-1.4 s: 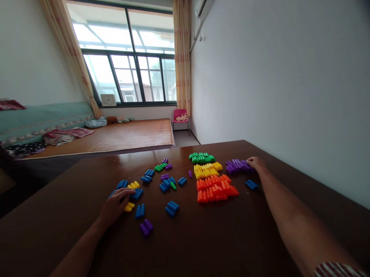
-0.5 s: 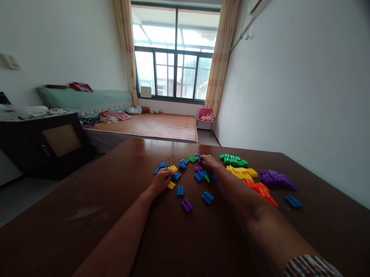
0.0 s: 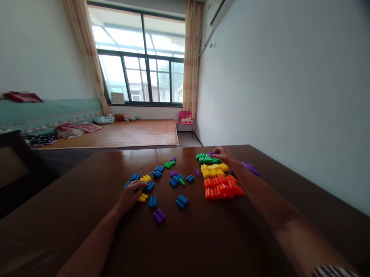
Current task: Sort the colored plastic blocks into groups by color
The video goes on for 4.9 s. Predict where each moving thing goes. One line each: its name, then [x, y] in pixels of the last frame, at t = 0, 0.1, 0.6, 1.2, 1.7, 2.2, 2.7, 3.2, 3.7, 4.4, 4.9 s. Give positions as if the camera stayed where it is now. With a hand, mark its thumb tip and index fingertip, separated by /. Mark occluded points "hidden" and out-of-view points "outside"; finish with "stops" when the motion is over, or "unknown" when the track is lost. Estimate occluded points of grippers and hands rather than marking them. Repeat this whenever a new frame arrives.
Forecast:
purple plastic block: [212, 155] [230, 152] [249, 164] hidden hidden hidden hidden hidden hidden hidden hidden
purple plastic block: [173, 174] [173, 174] [173, 174] [173, 174] [175, 171] [247, 156] [257, 170] [254, 170] hidden hidden hidden
purple plastic block: [173, 158] [173, 158] [173, 158] [173, 158] [173, 158] [173, 158] [173, 158] [173, 158] [173, 158] [172, 161] [201, 160]
right hand: [212, 156]/[214, 155] [230, 152]/[232, 153] [248, 161]/[250, 166] [196, 162]/[195, 163] [174, 173]/[175, 171] [246, 158]/[248, 157] [258, 169]/[260, 171] [255, 168]/[256, 170] [255, 159]/[254, 159] [177, 164]/[171, 161] unknown

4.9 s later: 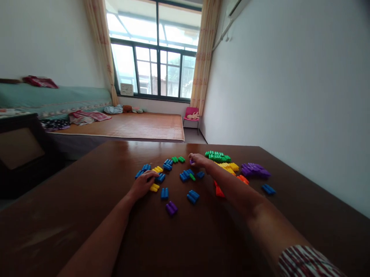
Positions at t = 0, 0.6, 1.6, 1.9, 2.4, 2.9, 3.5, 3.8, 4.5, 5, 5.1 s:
purple plastic block: [211, 157] [251, 160] hidden hidden hidden hidden hidden hidden hidden hidden hidden
small purple plastic block: [207, 169] [207, 169] [207, 170] [207, 171] [213, 162] [262, 166] hidden hidden hidden hidden hidden
purple plastic block: [171, 208] [171, 208] [171, 208] [171, 208] [171, 208] [171, 208] [171, 208] [174, 204] [264, 157] [258, 163] hidden

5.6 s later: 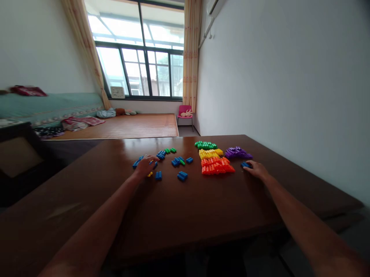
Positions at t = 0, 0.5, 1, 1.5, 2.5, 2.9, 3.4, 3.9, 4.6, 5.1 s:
blue plastic block: [182, 176] [182, 175] [181, 175] [256, 162] [248, 165] stops
blue plastic block: [161, 156] [161, 156] [161, 156] [161, 156] [161, 156] [161, 156] [179, 163] [238, 149] [254, 165] [254, 165]
left hand: [154, 162]/[158, 161] [166, 173]/[168, 175] [165, 172]/[168, 173] [166, 172]/[169, 172] [151, 161]/[155, 158] [162, 157]/[165, 156] [181, 166]/[182, 163] [181, 165]/[182, 163] [156, 159]/[159, 158] [157, 166]/[160, 163]
right hand: [244, 167]/[245, 163] [180, 180]/[178, 172] [181, 179]/[176, 172] [253, 161]/[255, 160] [257, 163]/[255, 160] unknown

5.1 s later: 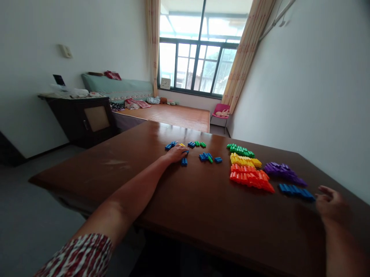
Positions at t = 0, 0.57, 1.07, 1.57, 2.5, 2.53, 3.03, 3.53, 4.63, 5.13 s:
blue plastic block: [203, 157] [202, 156] [219, 157] [277, 162] hidden hidden hidden hidden hidden hidden
blue plastic block: [173, 144] [173, 144] [173, 144] [173, 144] [173, 144] [173, 144] [176, 146] [193, 143] [298, 185] hidden
left hand: [186, 153]/[189, 152] [202, 160]/[205, 154] [219, 162]/[219, 157] [217, 162]/[217, 156] unknown
right hand: [323, 195]/[320, 185] [319, 194]/[316, 185] [232, 169]/[231, 158] [274, 166]/[277, 160] [295, 177]/[293, 169] [294, 176]/[292, 169] [281, 173]/[278, 168] [259, 168]/[256, 163] [294, 185]/[296, 184] [286, 171]/[284, 164]

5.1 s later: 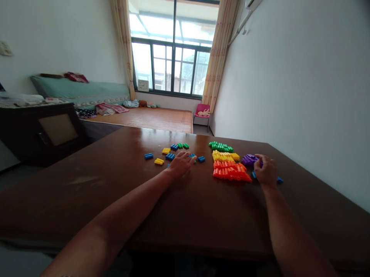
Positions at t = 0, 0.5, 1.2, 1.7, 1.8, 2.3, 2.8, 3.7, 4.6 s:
blue plastic block: [192, 157] [192, 157] [192, 157] [186, 160] [186, 161] [183, 163] [180, 165] [222, 159] hidden
left hand: [190, 162]/[197, 159] [166, 151]/[169, 147] [183, 156]/[187, 150] [188, 165]/[188, 158] [188, 166]/[188, 159] [187, 160]/[189, 159] [180, 172]/[186, 164] [203, 163]/[203, 155] [183, 152]/[185, 149]
right hand: [259, 161]/[256, 155] [255, 161]/[251, 156] [250, 162]/[246, 157] [247, 163]/[243, 159] [246, 163]/[241, 158] [221, 168]/[214, 164] [224, 166]/[218, 163] [220, 164]/[220, 155] [277, 173]/[276, 165]

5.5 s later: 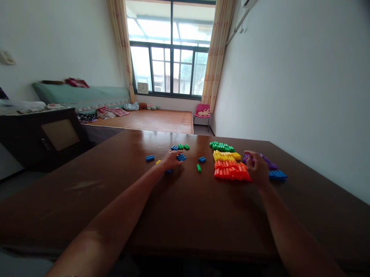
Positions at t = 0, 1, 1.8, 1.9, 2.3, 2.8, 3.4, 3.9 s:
blue plastic block: [181, 158] [204, 166] [271, 184] stops
blue plastic block: [175, 148] [175, 148] [175, 148] [175, 148] [175, 148] [175, 148] [174, 150] [182, 156]
left hand: [182, 162]/[184, 153] [206, 171]/[209, 161] [165, 146]/[168, 143] [160, 147]/[162, 145] [169, 158]/[171, 159] [166, 153]/[169, 151] [173, 153]/[177, 150] [179, 161]/[181, 155]
right hand: [248, 159]/[243, 153] [209, 168]/[211, 167] [282, 179]/[282, 177] [272, 175]/[271, 170] [205, 161]/[202, 157] [194, 163]/[194, 158] [193, 164]/[193, 159] [193, 166]/[193, 160]

